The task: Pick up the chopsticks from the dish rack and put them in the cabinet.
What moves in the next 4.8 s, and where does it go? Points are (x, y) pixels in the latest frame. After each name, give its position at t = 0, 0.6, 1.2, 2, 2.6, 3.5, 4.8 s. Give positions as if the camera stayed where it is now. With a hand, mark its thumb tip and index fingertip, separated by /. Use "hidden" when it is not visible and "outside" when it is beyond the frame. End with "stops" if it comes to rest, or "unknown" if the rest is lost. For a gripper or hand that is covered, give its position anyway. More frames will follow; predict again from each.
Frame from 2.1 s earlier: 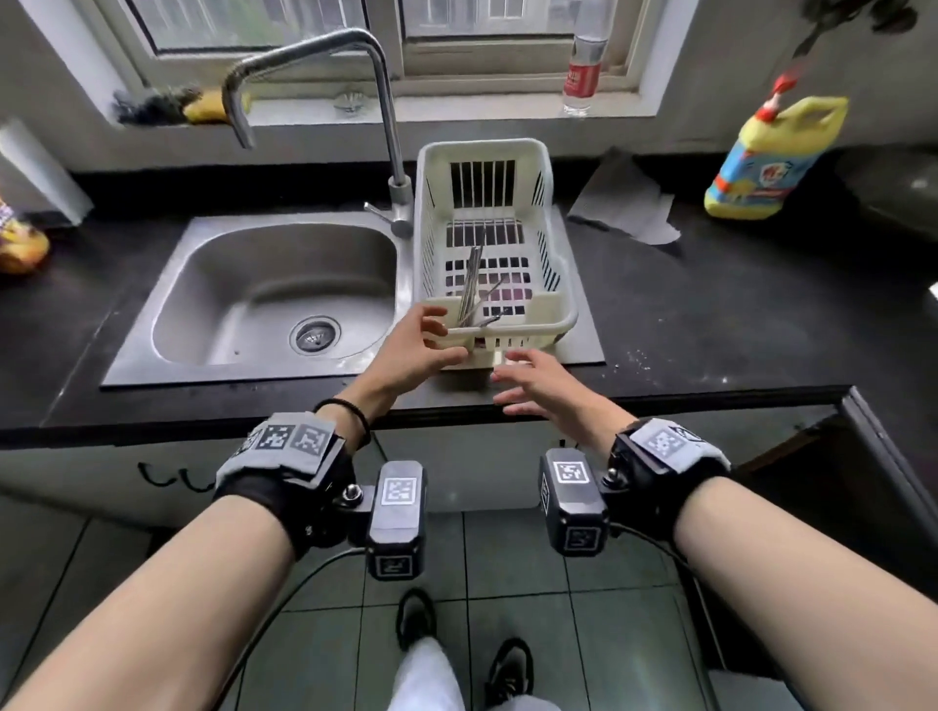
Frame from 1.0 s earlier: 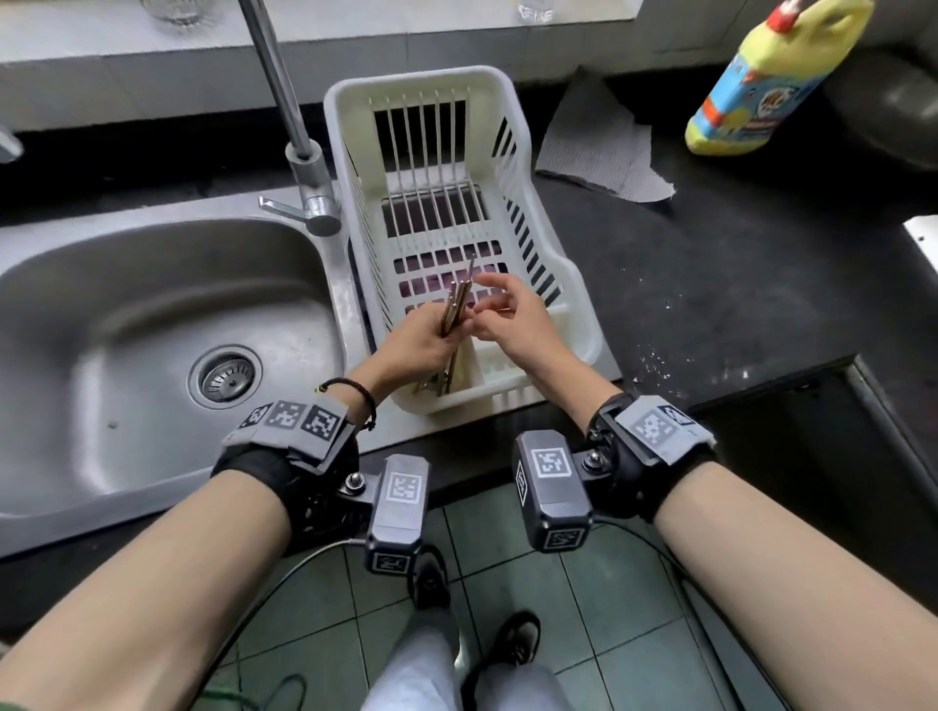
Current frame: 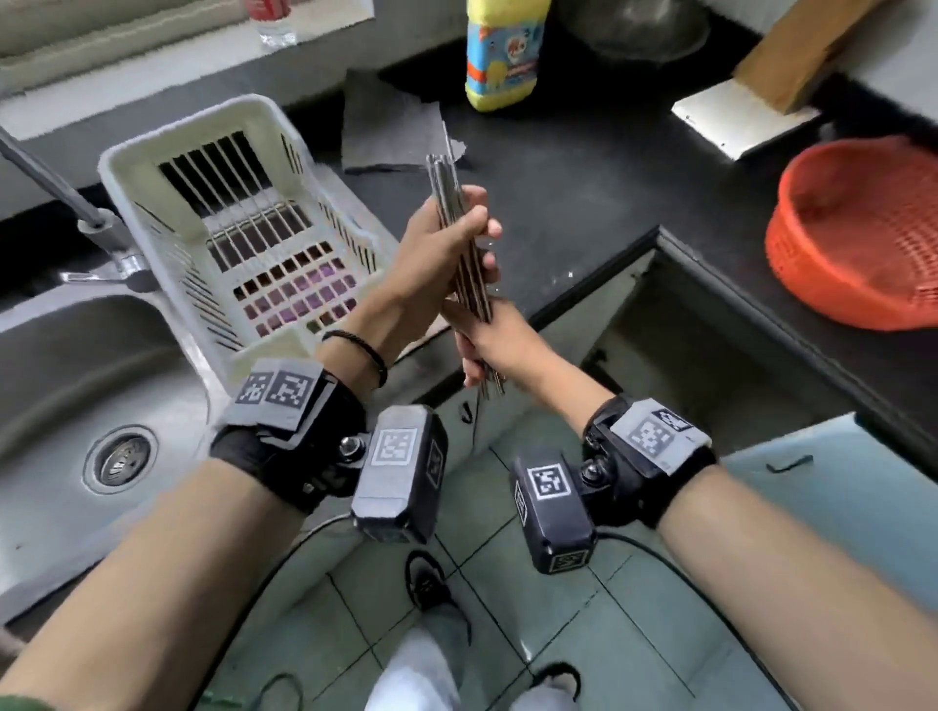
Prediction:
bundle of metal chopsticks: (465, 264) outside outside outside outside outside outside
left hand: (485, 211)/(486, 202) outside outside outside outside outside outside
right hand: (435, 301)/(460, 333) outside outside outside outside outside outside

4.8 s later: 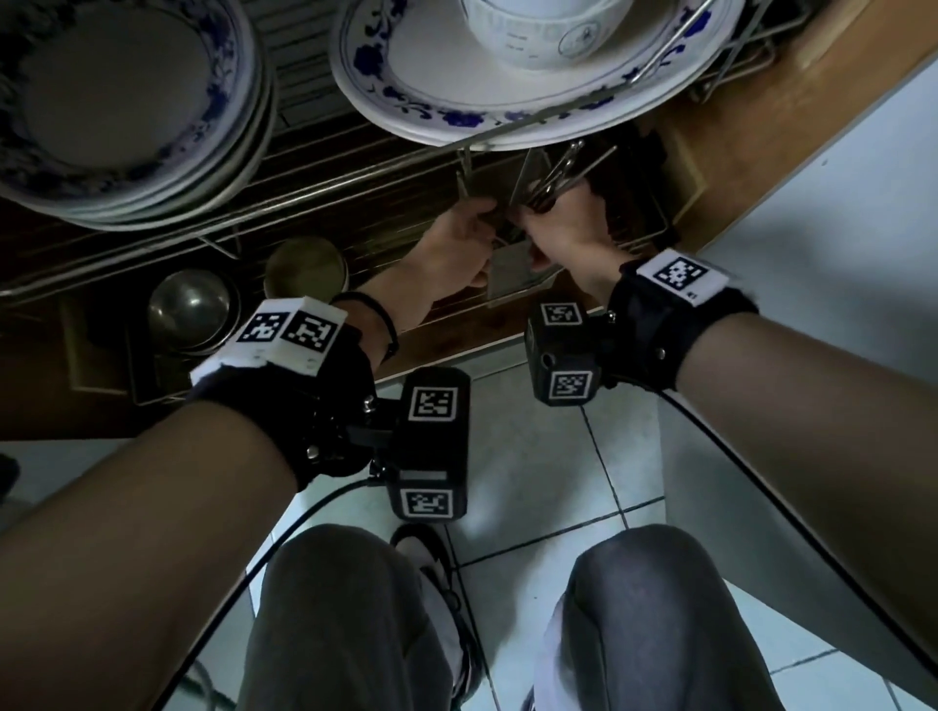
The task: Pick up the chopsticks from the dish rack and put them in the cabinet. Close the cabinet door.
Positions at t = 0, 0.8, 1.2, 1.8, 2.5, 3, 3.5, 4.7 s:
white cabinet door: (835, 264) (835, 264) (835, 264) (835, 264) (835, 264) (835, 264) (835, 264) outside
left hand: (474, 252)/(488, 211) (465, 266)/(466, 225) (464, 320)/(470, 285) unknown
right hand: (511, 207)/(518, 201) (564, 234)/(540, 245) (560, 287)/(538, 293) unknown

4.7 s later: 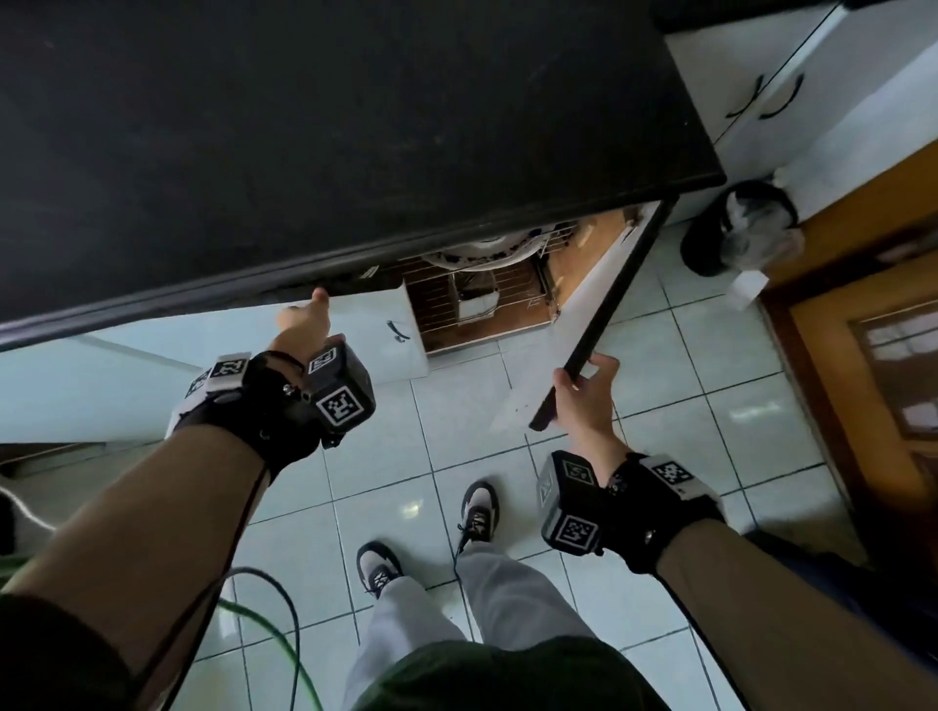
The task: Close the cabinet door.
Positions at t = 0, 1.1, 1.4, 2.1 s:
white cabinet door: (352, 334) (271, 318) (275, 311) (266, 325)
white cabinet door: (589, 320) (526, 280) (525, 277) (531, 265)
left hand: (328, 283)/(338, 313) (348, 276)/(345, 269) (349, 277)/(341, 264) (339, 279)/(344, 272)
right hand: (558, 376)/(578, 362) (421, 246)/(415, 239) (428, 256)/(425, 247) (442, 248)/(427, 258)

